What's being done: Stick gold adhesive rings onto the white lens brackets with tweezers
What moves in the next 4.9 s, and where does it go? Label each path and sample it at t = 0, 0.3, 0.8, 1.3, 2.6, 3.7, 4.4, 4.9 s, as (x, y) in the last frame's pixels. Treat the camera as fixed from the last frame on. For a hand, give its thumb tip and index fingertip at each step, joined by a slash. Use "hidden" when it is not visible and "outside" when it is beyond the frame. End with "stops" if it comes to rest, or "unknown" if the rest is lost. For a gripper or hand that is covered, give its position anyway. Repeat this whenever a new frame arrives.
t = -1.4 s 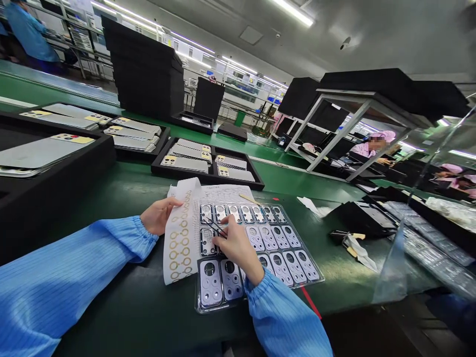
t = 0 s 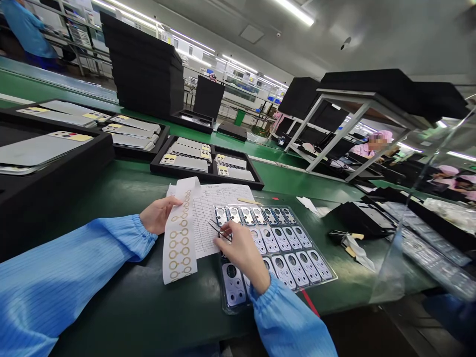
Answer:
black tweezers: (220, 231) (218, 228) (217, 229) (218, 230) (240, 229) (232, 216) (214, 206) (215, 207)
left hand: (183, 205)/(189, 213) (183, 205)/(189, 213) (183, 205)/(194, 207) stops
right hand: (222, 238)/(221, 232) (219, 241)/(221, 230) (220, 243)/(223, 228) (225, 244)/(225, 228) (236, 236)/(233, 237) (231, 223)/(230, 223) (215, 220)/(218, 207) (213, 219)/(216, 212)

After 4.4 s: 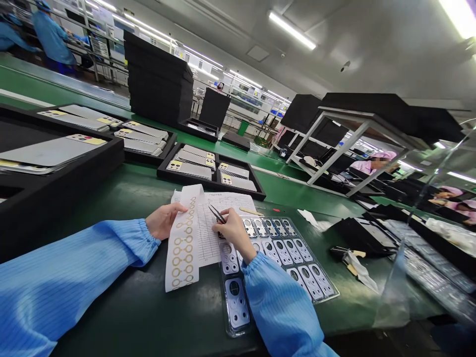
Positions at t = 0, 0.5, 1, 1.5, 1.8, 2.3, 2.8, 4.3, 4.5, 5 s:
black tweezers: (217, 214) (218, 215) (232, 211) (231, 218) (235, 212) (245, 213) (250, 211) (268, 214) (261, 215) (272, 210)
right hand: (217, 228)/(221, 216) (215, 227)/(219, 220) (226, 220)/(227, 219) (227, 230)/(230, 222) (232, 222)/(232, 219) (241, 225)/(242, 221) (247, 221)/(246, 220) (262, 221)/(263, 223) (256, 221)/(259, 223) (268, 219)/(266, 217)

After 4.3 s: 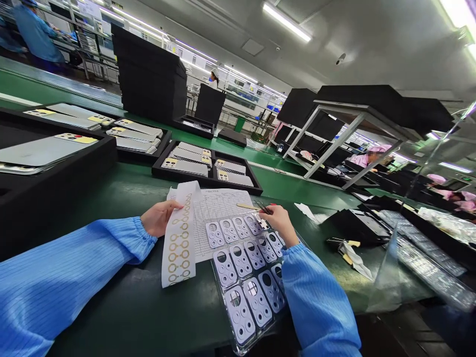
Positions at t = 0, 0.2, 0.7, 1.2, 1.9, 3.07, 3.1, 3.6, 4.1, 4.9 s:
black tweezers: (264, 208) (258, 210) (268, 204) (266, 209) (278, 205) (286, 203) (287, 203) (295, 221) (308, 214) (318, 216)
strip of gold adhesive rings: (179, 237) (179, 237) (178, 237) (178, 239) (179, 238) (178, 238) (178, 238) (178, 238) (181, 240) (147, 211)
clear plastic tray of lens brackets: (262, 265) (262, 265) (262, 265) (262, 265) (262, 265) (262, 265) (262, 265) (263, 266) (278, 259) (277, 262)
white lens bracket: (270, 219) (270, 219) (270, 219) (270, 219) (272, 218) (280, 221) stops
white lens bracket: hidden hidden hidden hidden hidden (280, 216) (280, 216) (293, 221) stops
left hand: (183, 210)/(193, 213) (183, 209)/(193, 213) (183, 209)/(192, 214) (182, 209)/(194, 214) (182, 209)/(193, 211) (183, 209)/(190, 216) (183, 209)/(190, 215) (182, 209)/(191, 215) (186, 216)/(197, 214) (198, 161)/(195, 175)
right hand: (258, 215)/(260, 217) (253, 216)/(256, 218) (265, 213)/(262, 212) (262, 213)/(264, 215) (274, 211)/(272, 211) (281, 207)/(281, 209) (279, 207)/(281, 209) (287, 217)/(291, 225) (299, 213)/(301, 222) (306, 214)/(297, 220)

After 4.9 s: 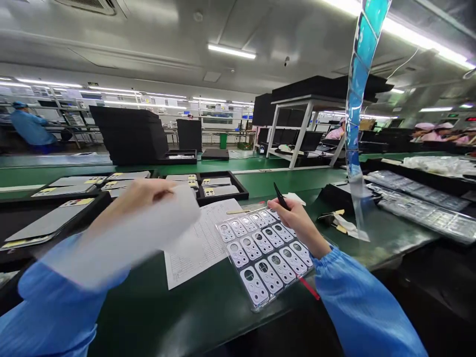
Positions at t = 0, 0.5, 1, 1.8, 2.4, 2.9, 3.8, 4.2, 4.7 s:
black tweezers: (281, 198) (218, 218) (232, 217) (233, 204) (231, 204) (229, 211) (218, 228) (254, 223) (276, 258)
strip of gold adhesive rings: (130, 233) (213, 259) (217, 240) (203, 252) (202, 236) (204, 248) (206, 252) (206, 252) (210, 239)
clear plastic tray of lens brackets: (268, 250) (274, 241) stops
left hand: (163, 188)/(160, 199) (206, 221)/(203, 231) (219, 228)/(207, 241) (213, 218)/(216, 216) (190, 192)/(195, 198) (200, 235)/(199, 236) (204, 238)/(205, 240) (207, 234)/(206, 236) (240, 289)/(250, 287)
right hand: (269, 199)/(269, 207) (204, 240)/(214, 237) (219, 225)/(227, 227) (230, 199)/(229, 196) (229, 206)/(225, 199) (221, 210)/(221, 219) (207, 229)/(214, 233) (248, 220)/(249, 225) (268, 254)/(272, 264)

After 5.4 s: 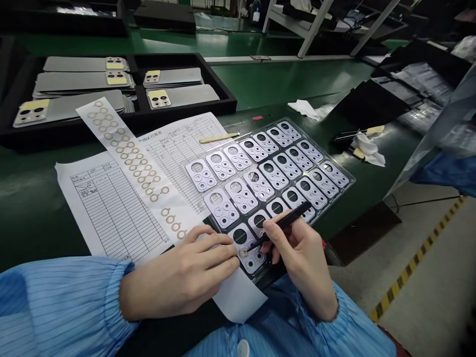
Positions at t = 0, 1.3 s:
black tweezers: (279, 225) (285, 234)
left hand: (228, 272)/(242, 267) (230, 271)/(250, 258)
right hand: (265, 222)/(267, 230) (266, 236)/(266, 237)

